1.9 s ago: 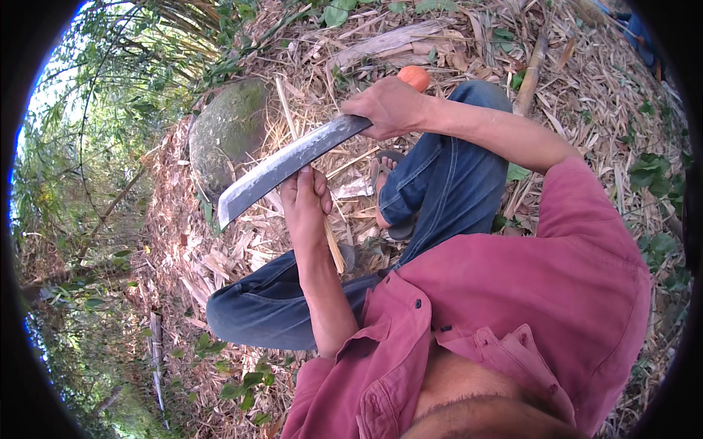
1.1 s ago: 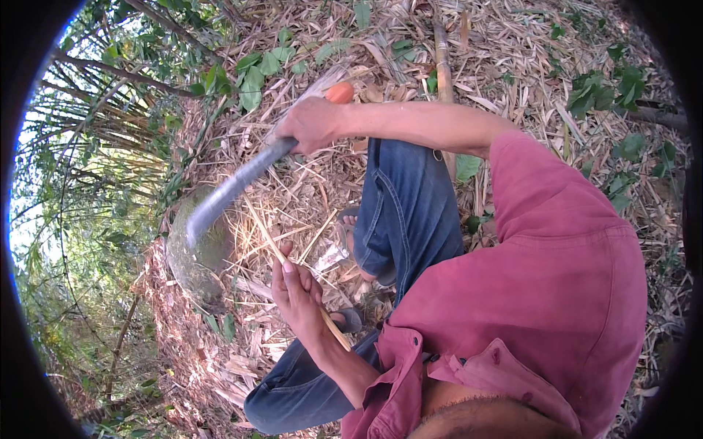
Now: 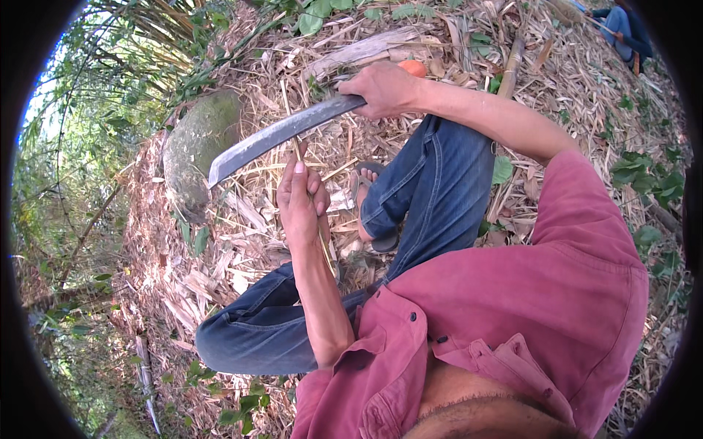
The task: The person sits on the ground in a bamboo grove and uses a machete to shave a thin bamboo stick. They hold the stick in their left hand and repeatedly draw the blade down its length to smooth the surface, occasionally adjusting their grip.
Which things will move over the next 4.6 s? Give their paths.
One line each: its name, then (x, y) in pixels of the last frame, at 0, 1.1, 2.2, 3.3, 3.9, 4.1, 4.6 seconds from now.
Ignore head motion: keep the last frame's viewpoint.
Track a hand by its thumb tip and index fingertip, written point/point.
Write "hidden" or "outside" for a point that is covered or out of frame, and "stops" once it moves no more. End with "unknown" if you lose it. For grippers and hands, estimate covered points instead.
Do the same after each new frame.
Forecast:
machete with orange handle: (313, 115) (304, 125) (306, 58) (286, 125) (297, 55) (294, 144) (290, 123)
thin bamboo stick: (305, 176) (276, 156) (237, 145) (275, 156) (271, 182) (260, 172) (275, 168)
left hand: (300, 163)/(305, 146) (260, 151)/(254, 144) (221, 200)/(221, 200) (287, 180)/(298, 188) (288, 217)/(299, 212) (278, 197)/(287, 191) (293, 204)/(309, 204)
right hand: (353, 108)/(357, 97) (334, 160)/(341, 170) (343, 65)/(352, 56) (326, 112)/(325, 96) (336, 64)/(342, 57) (330, 132)/(332, 119) (326, 116)/(324, 104)

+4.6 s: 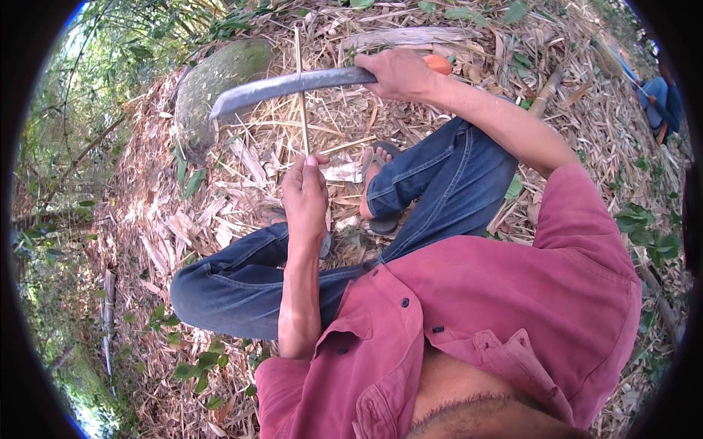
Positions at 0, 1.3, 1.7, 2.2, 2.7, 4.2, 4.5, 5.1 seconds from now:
machete with orange handle: (327, 78) (339, 26) (315, 128) (318, 129) (328, 67) (315, 66) (325, 25) (311, 106)
thin bamboo stick: (303, 115) (312, 141) (294, 128) (298, 124) (309, 144) (288, 147) (276, 149) (285, 138)
left hand: (312, 156)/(327, 162) (316, 213)/(332, 222) (299, 185)/(311, 190) (307, 187)/(325, 194) (313, 207)/(331, 216) (296, 213)/(313, 217) (289, 218)/(306, 219) (290, 198)/(308, 201)
right hand: (365, 82)/(367, 70) (375, 39)/(380, 36) (360, 114)/(359, 102) (362, 114)/(366, 106) (368, 70)/(370, 62) (354, 64)/(361, 59) (366, 44)/(372, 43) (349, 101)/(355, 91)

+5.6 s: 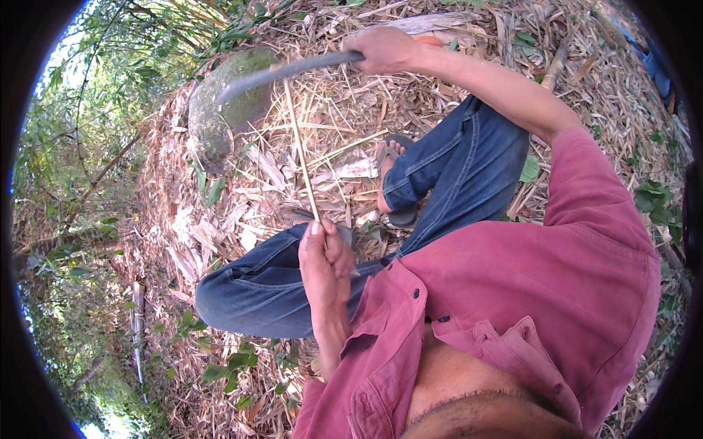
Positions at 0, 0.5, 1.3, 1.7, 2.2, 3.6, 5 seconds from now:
machete with orange handle: (316, 63) (317, 95) (340, 71) (337, 56) (382, 27) outside outside
thin bamboo stick: (302, 151) (278, 129) (298, 117) (302, 116) hidden hidden hidden
left hand: (313, 224)/(331, 228) (298, 173)/(312, 162) (290, 150)/(291, 140) (261, 151)/(257, 133) (220, 128)/(227, 135) (307, 75)/(313, 78) unknown
right hand: (357, 57)/(364, 56) (344, 113)/(359, 114) (365, 109)/(370, 114) (370, 80)/(376, 89) (403, 46)/(412, 48) (423, 4)/(426, 10) (418, 8)/(424, 19)

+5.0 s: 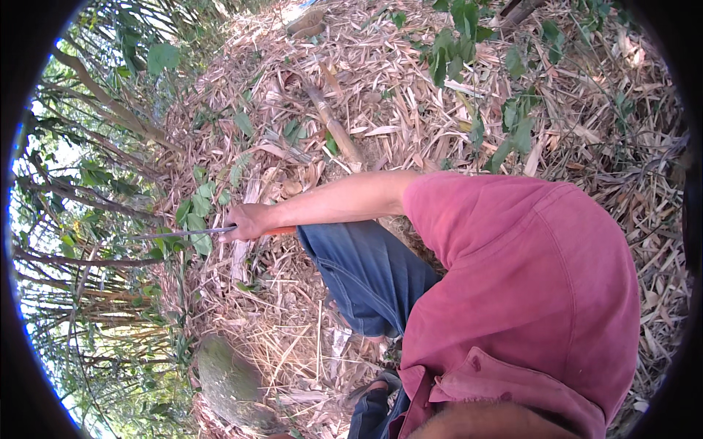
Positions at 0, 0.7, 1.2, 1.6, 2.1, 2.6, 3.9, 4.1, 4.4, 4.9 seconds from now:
machete with orange handle: (200, 232) (209, 242) (213, 249) (208, 237) (230, 311) (207, 273) (206, 301) (214, 314) (265, 353) (233, 324)
thin bamboo stick: hidden hidden hidden hidden (208, 315) (234, 325) (260, 364) (256, 372) (253, 369) (268, 377)
right hand: (224, 243)/(236, 237) (231, 250)/(242, 245) (235, 252)/(250, 245) (221, 251)/(232, 240) (250, 302)/(243, 273) (228, 277)/(230, 251) (223, 300)/(231, 273) (237, 311)/(238, 283) (276, 339)/(264, 311) (254, 318)/(252, 291)

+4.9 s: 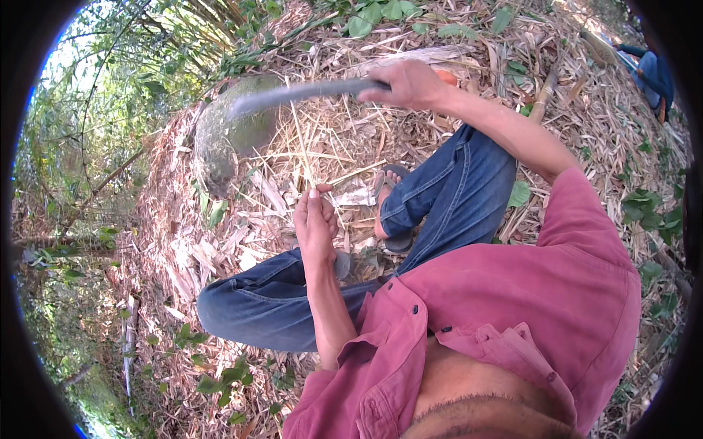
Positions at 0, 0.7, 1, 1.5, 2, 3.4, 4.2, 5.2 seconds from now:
machete with orange handle: (338, 87) (317, 133) (331, 83) (324, 135) (322, 104) (324, 111) (342, 89) (358, 89)
thin bamboo stick: (303, 148) (298, 167) (303, 172) (304, 173) (306, 185) (314, 188) (311, 175) (308, 139)
left hand: (315, 190)/(330, 188) (307, 205)/(324, 201) (309, 216)/(328, 210) (307, 216)/(327, 212) (309, 223)/(328, 219) (322, 231)/(335, 219) (317, 198)/(331, 186) (274, 163)/(264, 152)
right hand: (363, 104)/(384, 91) (345, 138)/(361, 111) (352, 99)/(375, 86) (349, 139)/(366, 114) (348, 110)/(372, 92) (347, 117)/(370, 103) (343, 113)/(336, 122) (358, 110)/(365, 117)

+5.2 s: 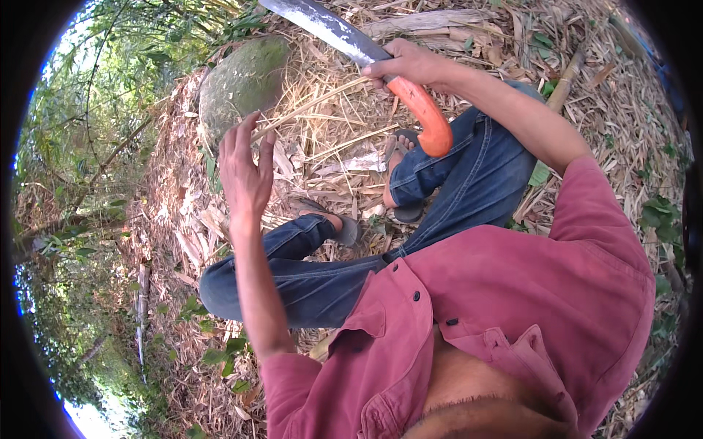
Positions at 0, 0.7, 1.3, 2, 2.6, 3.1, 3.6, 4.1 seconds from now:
machete with orange handle: (365, 50) (331, 61) (316, 100) (338, 8) (321, 69) (309, 112) (309, 53) (318, 125)
thin bamboo stick: (310, 105) (289, 81) (290, 79) (287, 119) (290, 112) (272, 111) (277, 131) (285, 116)
left hand: (271, 133)/(261, 122) (288, 129)/(298, 135) (293, 127)/(302, 132) (293, 182)/(307, 189) (295, 172)/(309, 178) (280, 185)/(274, 180) (285, 188)/(290, 181) (301, 175)/(306, 166)
right hand: (364, 74)/(373, 81) (350, 78)/(338, 57) (346, 112)/(325, 87) (370, 31)/(359, 10) (357, 80)/(334, 54) (346, 115)/(319, 89) (352, 69)/(329, 44) (353, 128)/(324, 108)

